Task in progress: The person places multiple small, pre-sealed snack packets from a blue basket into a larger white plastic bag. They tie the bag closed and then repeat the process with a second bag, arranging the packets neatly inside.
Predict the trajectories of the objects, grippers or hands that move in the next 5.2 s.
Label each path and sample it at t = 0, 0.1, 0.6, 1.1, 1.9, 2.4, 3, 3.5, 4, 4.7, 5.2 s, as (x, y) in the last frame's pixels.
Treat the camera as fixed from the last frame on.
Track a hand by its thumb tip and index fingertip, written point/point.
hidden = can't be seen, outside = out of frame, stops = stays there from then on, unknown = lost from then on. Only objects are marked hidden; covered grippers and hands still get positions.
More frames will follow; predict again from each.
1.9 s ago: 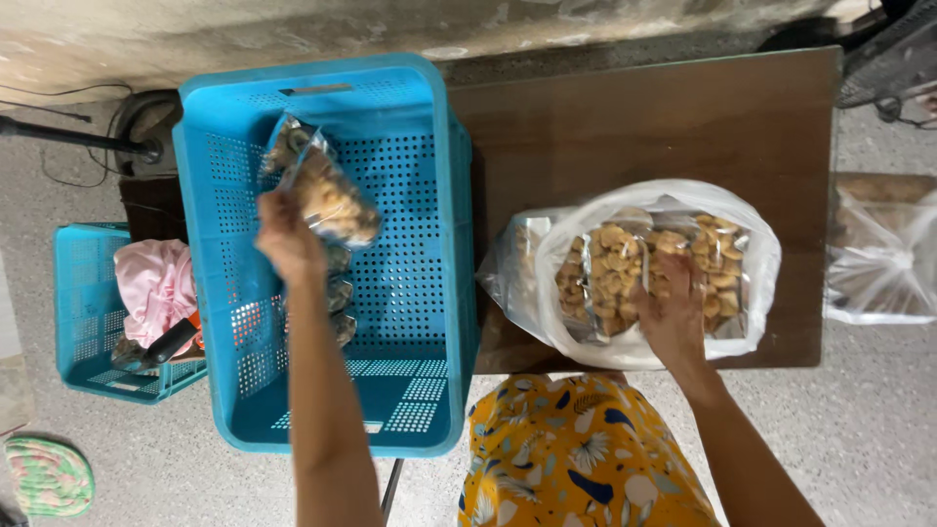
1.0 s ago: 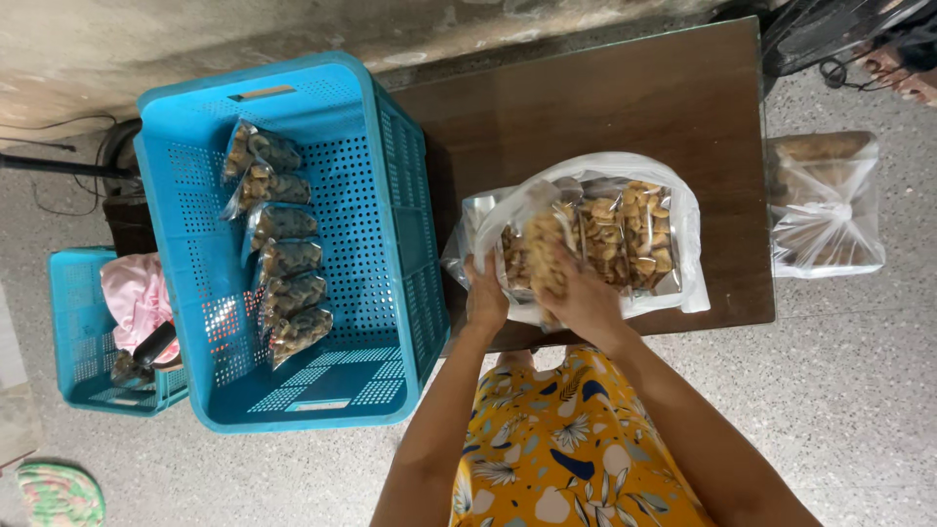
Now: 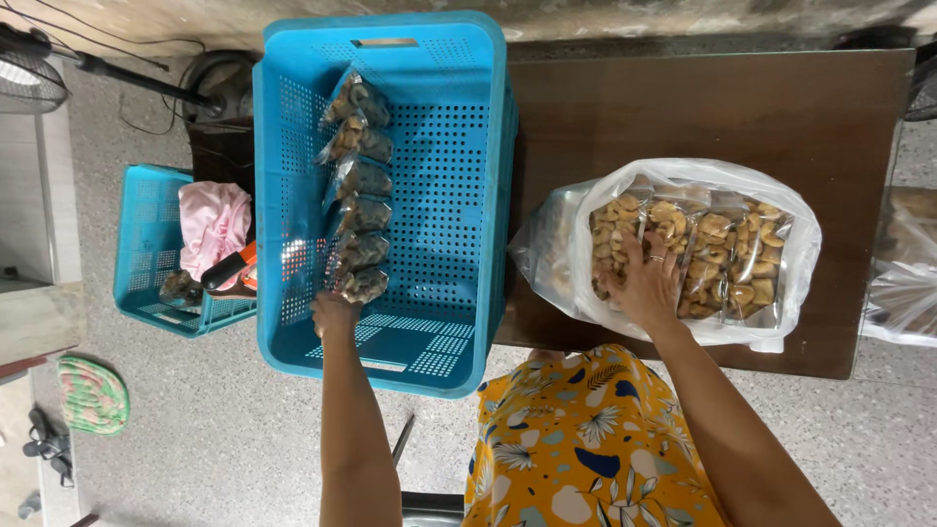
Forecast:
white plastic bag: (688, 256) (688, 256) (688, 256) (704, 247) (717, 250) (699, 254) (695, 259) (708, 267) stops
clear snack packet: (343, 296) (346, 298) (419, 281) (716, 311) (608, 247) (587, 245) (587, 245) (587, 245) (587, 245) hidden hidden
clear snack packet: (363, 283) (363, 283) (363, 283) (363, 283) (363, 283) (363, 283) (363, 283) (363, 283) (363, 283) (359, 249) (871, 254)
left hand: (357, 295)/(324, 297) (340, 292)/(327, 298) (345, 290)/(352, 269) (628, 227)/(581, 184) (599, 251)/(571, 225) (566, 207)/(559, 213) (572, 190)/(564, 199) (584, 226)/(609, 206) (386, 195)/(365, 185) (320, 278)/(312, 267) (694, 236)/(689, 236)
right hand: (598, 279)/(628, 234) (605, 272)/(635, 232) (656, 267)/(694, 196) (692, 346)/(722, 285) (600, 263)/(622, 220) (832, 227)/(810, 235) (850, 213)/(830, 231) (693, 300)/(709, 248) (705, 294)/(710, 269) (754, 272)/(793, 233) (885, 323)/(913, 298)

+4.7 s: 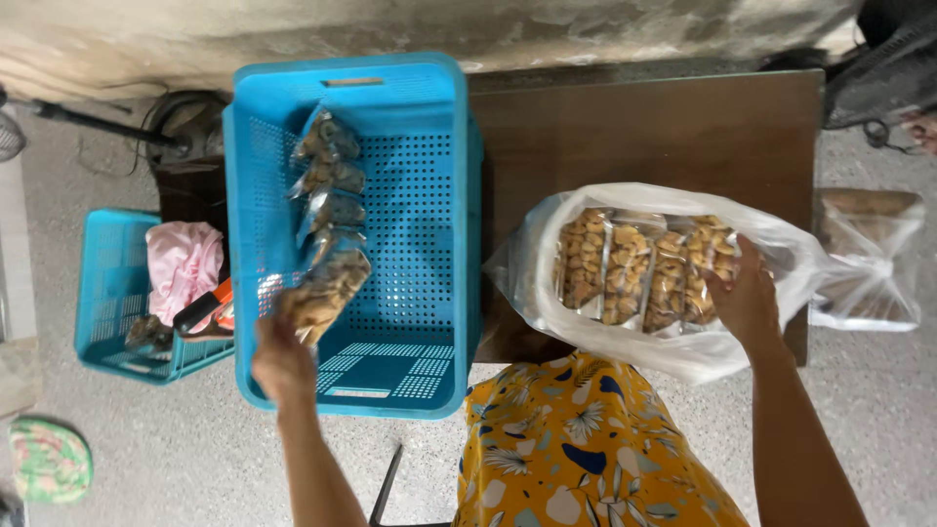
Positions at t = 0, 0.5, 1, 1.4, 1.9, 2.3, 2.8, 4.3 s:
clear snack packet: (325, 293) (777, 252) (674, 289) (714, 252) (730, 281) (737, 261) stops
clear snack packet: (337, 243) (337, 243) (337, 243) (337, 243) (337, 243) (333, 255) (486, 263) (670, 265)
left hand: (288, 325)/(279, 316) (635, 250)/(632, 250) (708, 195)/(721, 201) (727, 188)/(741, 193) (394, 208)/(381, 190) (315, 263)/(312, 262) (409, 285)/(423, 275) (632, 224)/(642, 213)
right hand: (696, 277)/(724, 238) (803, 311)/(822, 287) (676, 319)/(730, 289) (712, 245)/(758, 221) (721, 267)/(773, 236) (699, 277)/(713, 254) (588, 328)/(590, 274) (672, 251)/(715, 227)

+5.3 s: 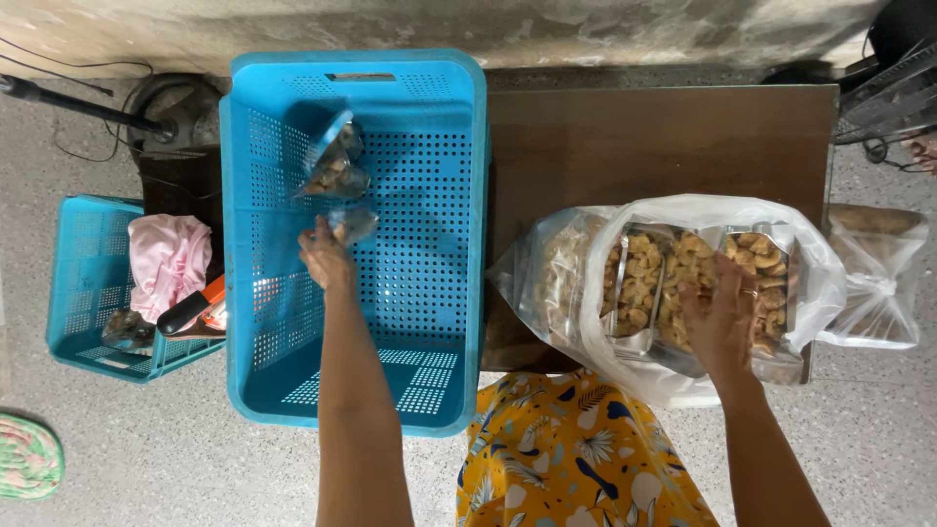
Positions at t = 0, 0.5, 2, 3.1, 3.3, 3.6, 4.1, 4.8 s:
white plastic bag: (681, 293) (681, 293) (681, 293) (681, 293) (693, 277) (714, 278) (710, 286) (710, 286)
clear snack packet: (348, 224) (607, 251) (684, 270) stops
clear snack packet: (335, 179) (335, 179) (339, 178) (816, 303) (735, 305) (647, 278) (641, 270) (641, 270)
clear snack packet: (334, 143) (334, 143) (334, 143) (334, 143) (334, 143) (334, 143) (334, 143) (353, 161)
left hand: (328, 234)/(319, 217) (516, 283)/(511, 259) (342, 187)/(315, 155) (653, 247)/(650, 228) (624, 256)/(628, 216) (601, 261)/(621, 220) (564, 247)/(579, 221) (342, 171)/(335, 164)
right hand: (684, 287)/(718, 253) (711, 324)/(734, 266) (694, 283)/(719, 253) (811, 344)/(877, 328) (709, 316)/(748, 294) (620, 255)/(673, 221) (607, 251)/(650, 221) (677, 292)/(713, 269)

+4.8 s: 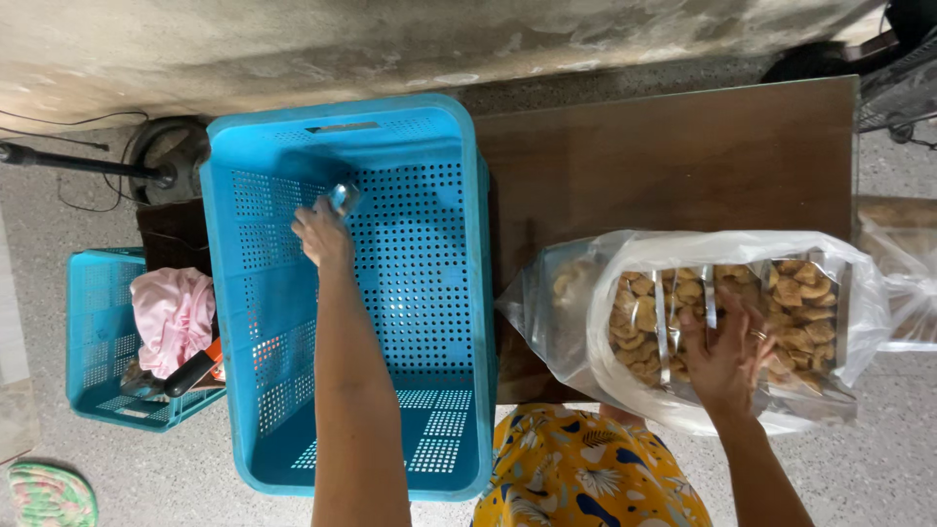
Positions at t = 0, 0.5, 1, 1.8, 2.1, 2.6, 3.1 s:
white plastic bag: (710, 325) (710, 325) (716, 302) (740, 303) (725, 300) (683, 305) (686, 293)
clear snack packet: (338, 201) (495, 276) (877, 359) (665, 313) (682, 333) stops
left hand: (329, 211)/(322, 204) (403, 325)/(406, 299) (627, 295)/(620, 258) (612, 304)/(626, 249) (604, 302)/(581, 253) (529, 261)/(528, 266) (670, 268)/(658, 237)
right hand: (685, 320)/(722, 292) (750, 362)/(747, 281) (830, 357)/(871, 326) (581, 272)/(618, 231) (764, 256)/(846, 247) (911, 286)/(890, 288) (917, 272)/(914, 274)

